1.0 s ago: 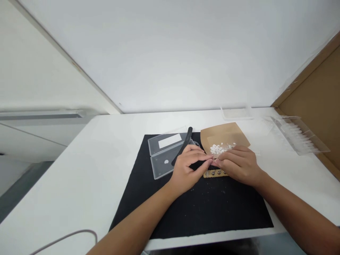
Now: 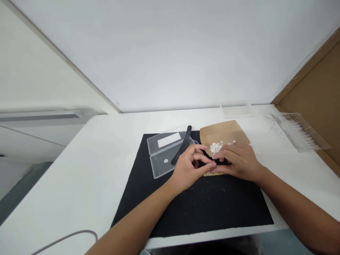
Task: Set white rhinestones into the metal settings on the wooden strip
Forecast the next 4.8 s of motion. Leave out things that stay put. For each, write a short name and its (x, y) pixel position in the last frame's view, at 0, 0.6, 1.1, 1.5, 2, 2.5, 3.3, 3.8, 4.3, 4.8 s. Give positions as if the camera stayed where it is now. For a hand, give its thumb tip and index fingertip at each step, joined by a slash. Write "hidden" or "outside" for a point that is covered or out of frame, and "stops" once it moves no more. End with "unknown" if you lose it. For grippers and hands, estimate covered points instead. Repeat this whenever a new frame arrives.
clear artificial nail tip: (215, 164) (215, 165) (213, 162) (210, 161) (209, 166) (212, 171) stops
left hand: (216, 164)/(207, 150) (216, 167)/(209, 159) (214, 162)/(211, 166) (208, 160)/(207, 163) (208, 166)/(212, 167) (212, 174)/(216, 174) (196, 150)/(199, 149) (175, 143)/(174, 141) (188, 155)/(187, 153) (190, 147)/(191, 148)
right hand: (212, 169)/(216, 159) (213, 175)/(218, 163) (212, 176)/(225, 168) (210, 175)/(224, 167) (210, 178)/(222, 167) (210, 174)/(222, 167) (209, 178)/(221, 167) (211, 177)/(219, 168) (211, 177)/(218, 168) (210, 176)/(214, 161)

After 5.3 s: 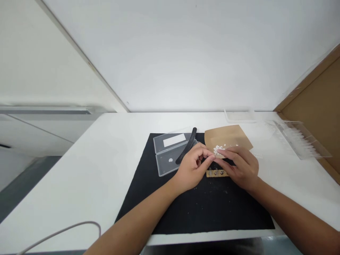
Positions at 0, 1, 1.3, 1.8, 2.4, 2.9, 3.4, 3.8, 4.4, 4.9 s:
black curved nail file: (188, 147) (190, 143) (191, 141) (220, 144) (216, 150) (214, 148) (216, 145) stops
clear artificial nail tip: (215, 155) (226, 145) (225, 144) (228, 142) (225, 143) (221, 142) (222, 140) (217, 148) (222, 139) (223, 139)
left hand: (215, 156)/(213, 161) (192, 147)/(186, 144) (192, 147)/(189, 145) (213, 154)/(216, 149) (216, 154)/(219, 156) (214, 153)/(217, 153) stops
right hand: (219, 160)/(218, 151) (228, 146)/(227, 147) (229, 143)/(228, 145) (230, 143)/(231, 145) (227, 142)/(228, 144) (223, 143)/(225, 148) (222, 144)/(226, 149) (220, 145)/(224, 150) (223, 142)/(227, 148) (222, 141)/(227, 147)

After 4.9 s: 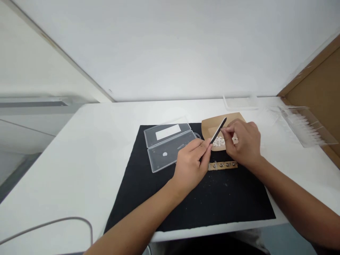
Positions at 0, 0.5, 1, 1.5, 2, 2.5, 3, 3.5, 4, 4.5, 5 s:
black curved nail file: (214, 137) (213, 136) (211, 140) (212, 141) (193, 130) (177, 138) stops
clear artificial nail tip: (221, 130) (225, 133) (216, 139) (217, 137) (225, 133) (217, 145) (216, 150) (218, 154) (215, 153) (215, 155) (216, 160)
left hand: (210, 147)/(215, 143) (209, 145)/(209, 135) (209, 147)/(213, 140) (210, 147)/(216, 144) (193, 135)/(193, 128) (202, 142)/(202, 143) (214, 151)/(218, 152) (218, 154)/(219, 157) (215, 156)/(215, 158) (215, 156)/(216, 158) (216, 160)/(215, 162)
right hand: (221, 132)/(226, 139) (226, 134)/(231, 138) (220, 135)/(225, 141) (221, 133)/(226, 140) (226, 133)/(231, 139) (221, 143)/(228, 150) (222, 155)/(225, 163) (218, 156)/(228, 160) (215, 154)/(218, 150) (218, 156)/(220, 152) (223, 172)/(226, 162)

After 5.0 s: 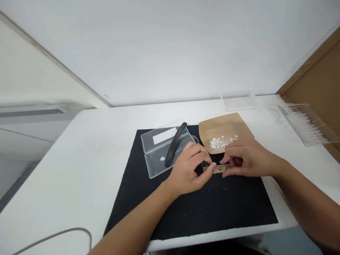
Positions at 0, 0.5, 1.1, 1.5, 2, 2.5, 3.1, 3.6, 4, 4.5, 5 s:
clear artificial nail tip: (215, 164) (216, 166) (216, 165) (219, 168) hidden hidden (220, 169) stops
clear artificial nail tip: hidden hidden hidden hidden hidden hidden hidden hidden (204, 162) (208, 150) (214, 153)
left hand: (214, 164)/(212, 166) (215, 166)/(213, 168) (214, 166)/(213, 168) (217, 168)/(216, 171) (220, 176)/(226, 170) (219, 172)/(222, 168) (201, 163)/(202, 162) (203, 169)/(204, 163) (203, 163)/(199, 163) (206, 150)/(208, 153) (211, 156)/(215, 155)
right hand: (222, 176)/(225, 165) (222, 174)/(224, 164) (222, 175)/(224, 165) (221, 174)/(225, 165) (221, 170)/(228, 166) (222, 171)/(226, 165) (223, 175)/(220, 164) (225, 174)/(223, 163) (225, 180)/(222, 163) (212, 163)/(213, 152) (214, 154)/(213, 155)

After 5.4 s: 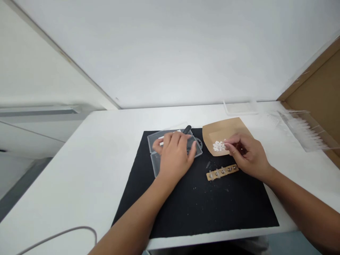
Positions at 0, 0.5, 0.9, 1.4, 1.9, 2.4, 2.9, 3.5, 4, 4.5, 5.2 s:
black curved nail file: (184, 133) (178, 135) (180, 139) (197, 139) (212, 151) (211, 149) (212, 150) (213, 148) (213, 146) (212, 146) (205, 142)
clear artificial nail tip: (225, 142) (227, 138) (225, 141) (226, 139) (224, 140) (225, 141) (220, 140) (221, 136) (221, 135) (216, 143) (221, 148)
left hand: (195, 142)/(192, 138) (185, 141)/(179, 140) (181, 141)/(179, 140) (196, 142)/(196, 134) (213, 152)/(215, 146) (212, 151)/(215, 146) (214, 152)/(217, 148) (214, 150)/(215, 162) (214, 149)/(212, 163) (212, 149)/(213, 157) (198, 144)/(198, 143)
right hand: (226, 146)/(226, 146) (229, 140)/(230, 142) (227, 143)/(229, 146) (228, 141)/(230, 143) (228, 141)/(228, 145) (226, 143)/(226, 145) (222, 142)/(225, 147) (222, 140)/(226, 146) (221, 140)/(225, 147) (219, 143)/(225, 150) (225, 151)/(225, 156)

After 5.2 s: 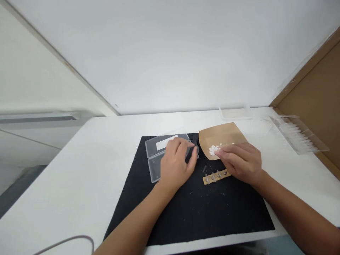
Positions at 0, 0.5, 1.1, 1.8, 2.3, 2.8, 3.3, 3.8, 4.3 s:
clear artificial nail tip: (216, 152) (212, 163) (214, 167) (212, 166) (212, 163) (212, 162) (211, 159) (205, 160) (203, 161)
left hand: (194, 149)/(194, 147) (209, 163)/(212, 164) (213, 165)/(216, 165) (214, 163)/(213, 166) (214, 164)/(213, 166) (214, 165)/(212, 168) (212, 162)/(213, 162) (203, 163)/(203, 158) (201, 162)/(202, 160)
right hand: (220, 155)/(220, 159) (218, 164)/(224, 173) (216, 170)/(225, 177) (215, 166)/(216, 168) (212, 165)/(214, 161) (213, 169)/(214, 162) (216, 169)/(215, 160) (227, 181)/(231, 171) (226, 179)/(231, 171)

